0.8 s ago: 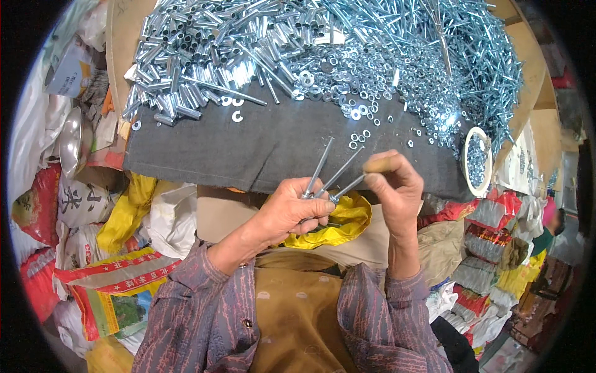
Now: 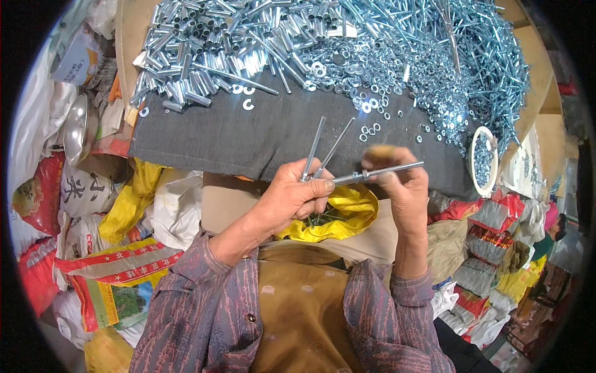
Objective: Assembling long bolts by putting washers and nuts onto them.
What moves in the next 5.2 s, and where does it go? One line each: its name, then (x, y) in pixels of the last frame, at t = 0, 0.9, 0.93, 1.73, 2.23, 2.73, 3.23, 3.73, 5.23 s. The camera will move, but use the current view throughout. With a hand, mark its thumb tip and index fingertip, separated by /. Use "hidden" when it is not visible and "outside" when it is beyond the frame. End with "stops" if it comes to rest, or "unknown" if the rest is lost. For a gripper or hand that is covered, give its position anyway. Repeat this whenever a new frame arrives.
long steel bolt with sleeve: (374, 173) (366, 164) (369, 170) hidden hidden hidden hidden hidden hidden
long steel bolt with sleeve: (333, 149) (323, 144) (327, 148) (346, 159) (339, 149) (354, 160) (358, 168) (364, 174) (379, 176)
long steel bolt with sleeve: (313, 149) (304, 146) (309, 149) (328, 162) (316, 152) (321, 155) (319, 156) (325, 158) (328, 156)
small steel nut: (365, 174) (353, 170) (358, 173) hidden hidden hidden hidden hidden hidden
left hand: (332, 184)/(330, 185) (329, 186)/(326, 185) (327, 184)/(324, 183) (333, 194)/(346, 184) (325, 179)/(336, 171) (330, 180)/(337, 181) (330, 185)/(332, 188) stops
right hand: (378, 169)/(378, 153) (395, 169)/(379, 151) (386, 170)/(376, 152) (381, 113)/(381, 98) (382, 110)/(386, 105) (393, 120)/(398, 118) (385, 153)/(387, 151) (431, 129)/(432, 121) (393, 166)/(389, 143)

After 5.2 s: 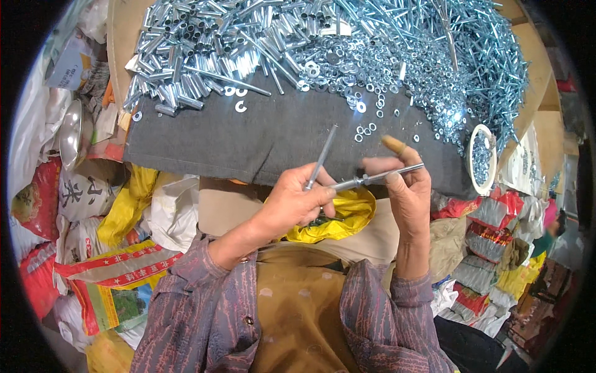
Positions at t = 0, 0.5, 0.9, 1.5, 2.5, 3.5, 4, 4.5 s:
long steel bolt with sleeve: (374, 177) (374, 179) (373, 183) (364, 168) hidden hidden hidden hidden
long steel bolt with sleeve: (322, 158) (326, 159) (323, 161) (326, 163) (328, 157) (337, 174) (343, 158) (355, 184)
small steel nut: (365, 180) (364, 182) (363, 186) (354, 171) hidden hidden hidden hidden
left hand: (332, 189)/(331, 191) (332, 190)/(332, 190) (333, 192)/(333, 192) (329, 185)/(324, 180) (316, 173)/(333, 170) (323, 189)/(325, 182) (325, 178)/(331, 180) (338, 198)/(334, 205)
right hand: (389, 167)/(384, 144) (400, 161)/(386, 142) (379, 178)/(368, 161) (355, 176)/(359, 171) (378, 127)/(381, 121) (368, 153)/(361, 150) (418, 140)/(423, 126) (380, 175)/(377, 166)

